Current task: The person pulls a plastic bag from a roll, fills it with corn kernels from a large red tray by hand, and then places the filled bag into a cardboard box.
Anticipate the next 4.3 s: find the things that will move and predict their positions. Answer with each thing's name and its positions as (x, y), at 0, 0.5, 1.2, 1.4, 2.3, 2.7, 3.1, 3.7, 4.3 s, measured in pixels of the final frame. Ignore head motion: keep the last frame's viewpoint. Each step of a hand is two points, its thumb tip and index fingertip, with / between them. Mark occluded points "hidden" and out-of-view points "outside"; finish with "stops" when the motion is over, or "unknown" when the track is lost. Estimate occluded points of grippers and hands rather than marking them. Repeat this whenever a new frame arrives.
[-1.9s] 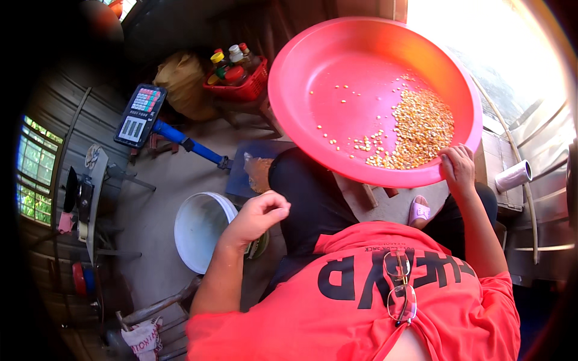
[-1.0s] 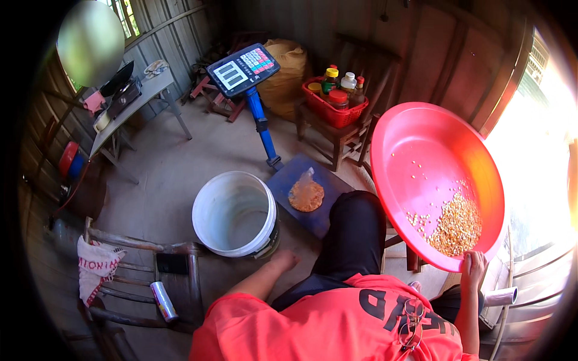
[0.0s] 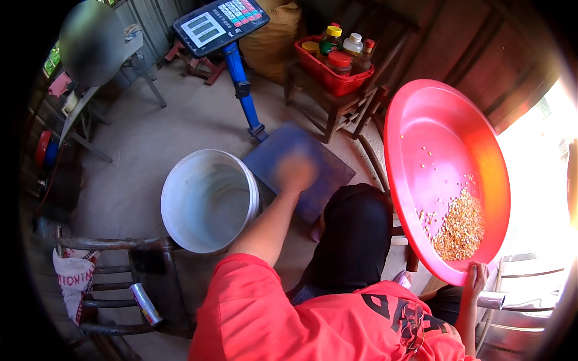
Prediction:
clear plastic bag of corn kernels: (298, 169) (304, 171) (323, 138) (368, 100) (458, 190) (462, 187) (452, 174) (462, 179) (447, 200)
left hand: (310, 172)/(296, 163) (312, 158)/(305, 154) (324, 68)/(325, 74) (368, 7)/(372, 11) (471, 167)/(474, 170) (477, 169)/(478, 169) (469, 139)/(470, 137) (473, 154)/(471, 131) (459, 197)/(458, 191)
right hand: (475, 266)/(471, 266) (473, 268)/(470, 268) (469, 267)/(468, 267) (469, 267)/(468, 267) (466, 268)/(466, 266) (462, 213)/(467, 202) (459, 177)/(455, 177) (483, 185)/(484, 184) (470, 198)/(476, 189)

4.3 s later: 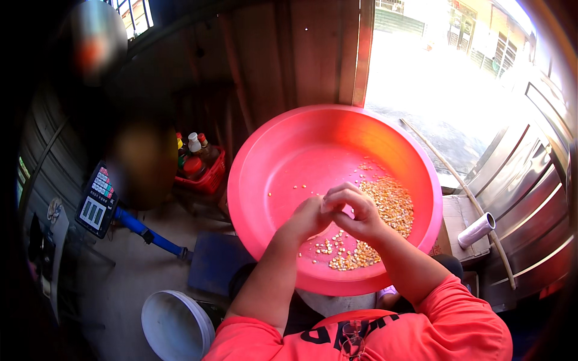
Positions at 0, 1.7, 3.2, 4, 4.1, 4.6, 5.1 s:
clear plastic bag of corn kernels: (318, 229) (305, 236) (315, 231) stops
left hand: (340, 209)/(340, 202) (328, 187)/(346, 207) (343, 214)/(341, 198) (346, 209)/(344, 208) (346, 208)/(344, 208) (342, 206)/(344, 206) (340, 202)/(341, 205)
right hand: (337, 211)/(331, 203) (323, 234)/(315, 230) (335, 194)/(334, 197) (336, 196)/(335, 197) (335, 196)/(335, 197) (336, 195)/(337, 195) (336, 195)/(337, 190)

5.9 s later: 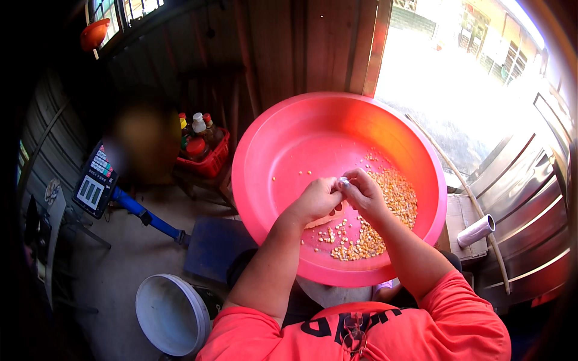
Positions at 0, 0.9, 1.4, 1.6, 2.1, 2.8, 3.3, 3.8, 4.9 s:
clear plastic bag of corn kernels: (322, 218) (337, 210) (334, 207) (335, 207) (328, 201) (444, 216) (499, 289) (485, 300) (475, 311)
left hand: (347, 190)/(346, 196) (348, 195)/(342, 194) (341, 189)/(335, 188) (341, 191)/(333, 185) (336, 169)/(337, 171) (336, 182)/(333, 188) (319, 174)/(318, 179) (339, 198)/(338, 201) (340, 245)/(337, 246)
right hand: (343, 183)/(344, 181) (354, 173)/(353, 180) (342, 184)/(338, 189) (342, 185)/(340, 192) (347, 173)/(344, 180) (502, 165)/(491, 166) (529, 265)/(523, 265) (509, 292)/(506, 294) (496, 307)/(493, 309)

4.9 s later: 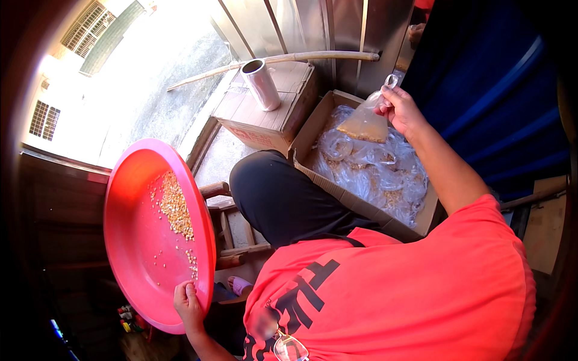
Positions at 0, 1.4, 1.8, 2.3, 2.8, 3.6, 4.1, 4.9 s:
clear plastic bag of corn kernels: (366, 121) (337, 148) (332, 134) (348, 116) (349, 114) (422, 189) (427, 184) (423, 159)
right hand: (382, 87)/(383, 92) (330, 166)/(331, 170) (339, 111)/(338, 113) (357, 80)/(358, 85) (368, 76)/(367, 81) (432, 180)/(434, 183) (444, 163)/(445, 165) (437, 145)/(440, 148)

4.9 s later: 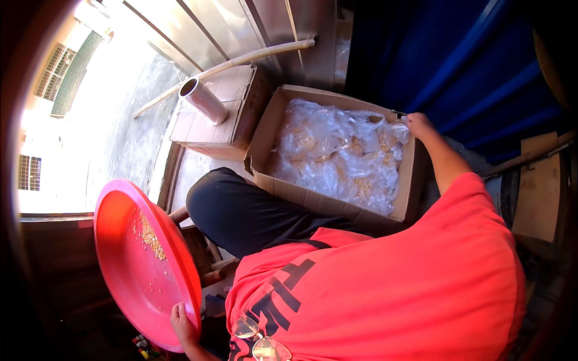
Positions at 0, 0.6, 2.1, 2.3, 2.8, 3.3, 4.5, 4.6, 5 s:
clear plastic bag of corn kernels: (392, 137) (396, 133) (378, 136) hidden hidden hidden hidden hidden hidden
left hand: (179, 305)/(186, 306) (179, 303)/(186, 304) (183, 302)/(188, 302) (186, 299)/(189, 297) (176, 352)/(176, 348) (256, 335)/(258, 333) (261, 311)/(261, 309) (257, 309)/(257, 307) (254, 314)/(254, 312)
right hand: (405, 120)/(408, 122) (417, 121)/(419, 120) (383, 142)/(379, 134) (363, 126)/(355, 122) (210, 148)/(201, 151) (171, 225)/(165, 232) (306, 150)/(301, 149) (338, 171)/(334, 170) (329, 171)/(325, 170)

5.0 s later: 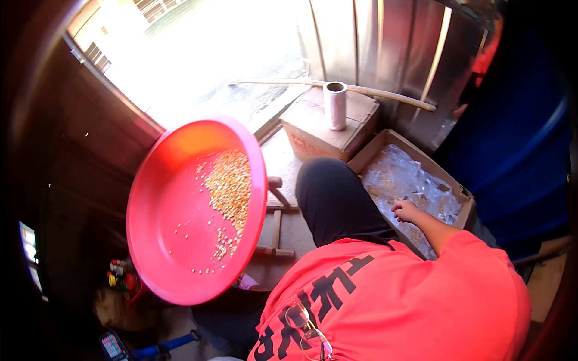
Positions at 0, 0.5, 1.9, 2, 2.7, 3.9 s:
roll of clear plastic bags: (335, 106) (335, 106) (289, 200) (281, 216) (268, 261) (240, 277)
left hand: (254, 308)/(253, 306) (254, 316)/(253, 314) (243, 258)/(246, 235) (252, 253)/(255, 225) (244, 266)/(275, 234) (202, 274)/(247, 250)
right hand: (396, 214)/(392, 212) (373, 155)/(371, 152) (320, 154)/(318, 155) (311, 166)/(309, 167) (284, 221)/(289, 223) (338, 165)/(342, 165)

